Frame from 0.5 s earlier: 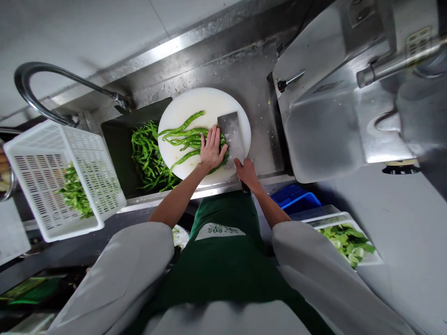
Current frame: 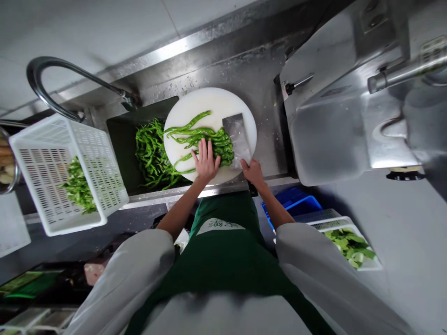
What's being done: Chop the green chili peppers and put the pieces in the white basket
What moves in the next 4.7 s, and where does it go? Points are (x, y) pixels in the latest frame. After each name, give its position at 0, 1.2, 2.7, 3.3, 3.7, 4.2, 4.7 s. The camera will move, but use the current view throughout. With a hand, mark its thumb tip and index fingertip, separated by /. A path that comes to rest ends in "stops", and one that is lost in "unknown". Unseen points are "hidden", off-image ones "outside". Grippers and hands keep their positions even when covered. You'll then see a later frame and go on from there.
steel cleaver with black handle: (237, 140) (235, 150) (233, 154) (239, 162) (235, 155) (232, 154) (229, 158)
bunch of green chili peppers: (208, 144) (213, 152) (211, 153) (220, 157) stops
left hand: (220, 158)/(209, 143) (226, 154)/(218, 137) (218, 154)/(209, 135) (226, 159)/(217, 140) (228, 158)/(219, 140) (218, 156)/(209, 138) (218, 155)/(212, 137)
right hand: (241, 161)/(243, 167) (236, 172)/(239, 177) (234, 179)/(238, 182) (233, 186)/(237, 191) (231, 181)/(235, 186) (232, 182)/(236, 186) (228, 183)/(233, 187)

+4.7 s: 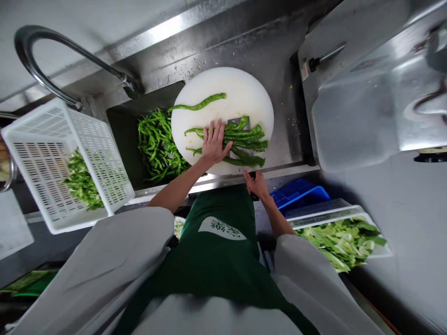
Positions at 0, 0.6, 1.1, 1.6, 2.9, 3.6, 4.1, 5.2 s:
steel cleaver with black handle: (242, 144) (239, 151) (232, 144) (228, 144) (218, 149) (214, 145) hidden (239, 149)
bunch of green chili peppers: (234, 140) (232, 140) (231, 139) (229, 138) (219, 140) (216, 137) (215, 135) (235, 114)
left hand: (233, 141)/(225, 122) (223, 139)/(219, 123) (218, 136)/(212, 120) (215, 136)/(210, 122) (206, 133)/(201, 118) (204, 133)/(198, 117) (201, 132)/(198, 117) (240, 128)/(240, 110)
right hand: (243, 172)/(247, 176) (246, 173)/(251, 179) (236, 170)/(241, 176) (233, 172)/(237, 181) (219, 172)/(220, 179) (213, 170)/(216, 177) unknown

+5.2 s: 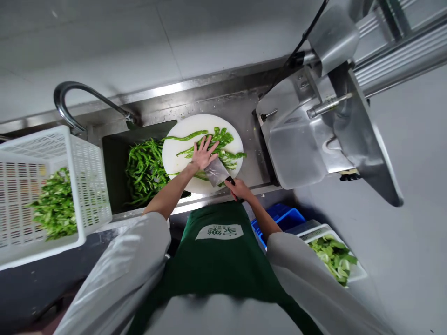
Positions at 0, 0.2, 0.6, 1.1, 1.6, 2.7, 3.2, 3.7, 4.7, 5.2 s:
steel cleaver with black handle: (217, 171) (229, 178) (262, 157) (239, 146) (235, 163) (235, 167) (237, 178) (232, 184) (219, 189) (212, 185)
bunch of green chili peppers: (213, 145) (213, 143) (212, 149) (212, 147) (202, 149) stops
long green chili pepper: (186, 138) (186, 138) (186, 138) (186, 138) (160, 129) (204, 180) (208, 181) (204, 178) hidden (200, 180)
left hand: (218, 156)/(219, 143) (214, 151)/(214, 139) (215, 177)/(212, 152) (209, 145)/(201, 130) (159, 139)/(159, 132) (208, 174)/(202, 167) (220, 168)/(211, 159) (219, 168)/(212, 157) unknown
right hand: (225, 182)/(230, 190) (248, 192)/(254, 200) (276, 185)/(280, 187) (245, 169)/(250, 169) (260, 185)/(266, 185) (255, 181)/(258, 185) (242, 194)/(247, 202) (240, 205)/(246, 212) (223, 204)/(230, 211) (219, 204)/(224, 211)

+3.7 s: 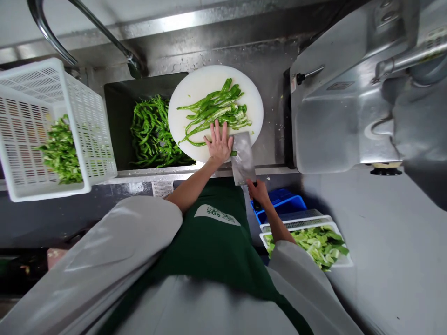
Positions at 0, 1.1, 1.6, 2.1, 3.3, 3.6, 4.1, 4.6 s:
steel cleaver with black handle: (243, 159) (227, 162) (220, 156) (215, 163) (254, 107) (253, 104) (242, 104) (230, 116)
bunch of green chili peppers: (217, 108) (217, 108) (217, 108) (217, 108) (221, 106) (219, 113) (218, 120) (211, 130)
long green chili pepper: (213, 147) hidden (205, 148) (203, 152) hidden hidden hidden hidden
right hand: (248, 182)/(253, 190) (230, 178)/(236, 186) (225, 177)/(229, 185) (217, 179)/(224, 188) (256, 138)/(253, 139) (256, 131)/(256, 134) (256, 125)/(249, 125) (244, 131)/(238, 132)

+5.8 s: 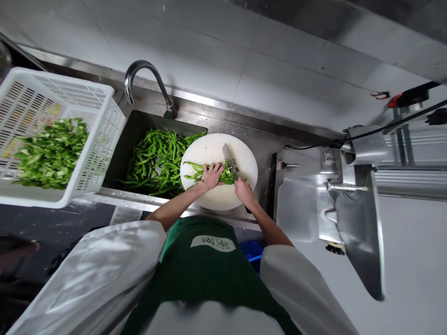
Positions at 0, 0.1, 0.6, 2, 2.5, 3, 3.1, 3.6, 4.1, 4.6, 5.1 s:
steel cleaver with black handle: (230, 163) (231, 163) (226, 164) (218, 173) (216, 165) (208, 164) (215, 167) (207, 169) (203, 174) (214, 167) (204, 170)
left hand: (223, 183)/(224, 164) (221, 186)/(220, 163) (220, 184)/(218, 166) (210, 188)/(204, 166) (207, 189)/(197, 166) (207, 185)/(201, 168) (210, 184)/(203, 167) (207, 185)/(202, 169) (202, 187)/(197, 173) (209, 182)/(204, 169) (199, 186)/(197, 174)
right hand: (237, 182)/(237, 183) (238, 182)/(238, 183) (234, 189)/(234, 189) (223, 193)/(224, 193) (224, 187)/(226, 187) (218, 184)/(220, 184) (223, 183)/(225, 184) (217, 189)/(218, 188) (213, 193)/(214, 193) (222, 187)/(224, 187) (214, 190)/(216, 189)

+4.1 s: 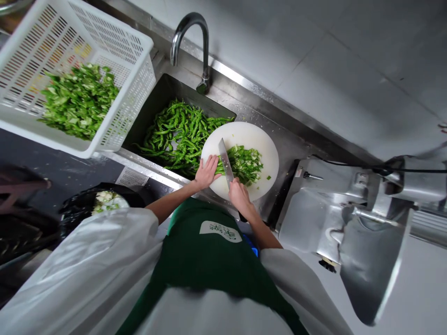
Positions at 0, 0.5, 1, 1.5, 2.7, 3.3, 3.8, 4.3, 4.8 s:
steel cleaver with black handle: (226, 161) (238, 157) (227, 156) (227, 161) (280, 174) (273, 185) (253, 183) (255, 184) (251, 172)
bunch of green chili peppers: (241, 164) (246, 163) (244, 163) (245, 164) (246, 165) (250, 165) (254, 163) (257, 166) (88, 92)
left hand: (221, 173)/(219, 157) (229, 170)/(227, 155) (219, 171)/(218, 159) (218, 172)/(220, 171) (243, 170)/(236, 151) (255, 185)/(249, 165) (260, 187)/(257, 172) (260, 190)/(260, 173) (129, 115)/(112, 94)
right hand: (232, 182)/(232, 182) (242, 178)/(243, 179) (233, 179)/(234, 179) (233, 181)/(234, 181) (278, 197)/(279, 195) (272, 198)/(271, 202) (247, 194)/(246, 197) (244, 195)/(242, 199) unknown

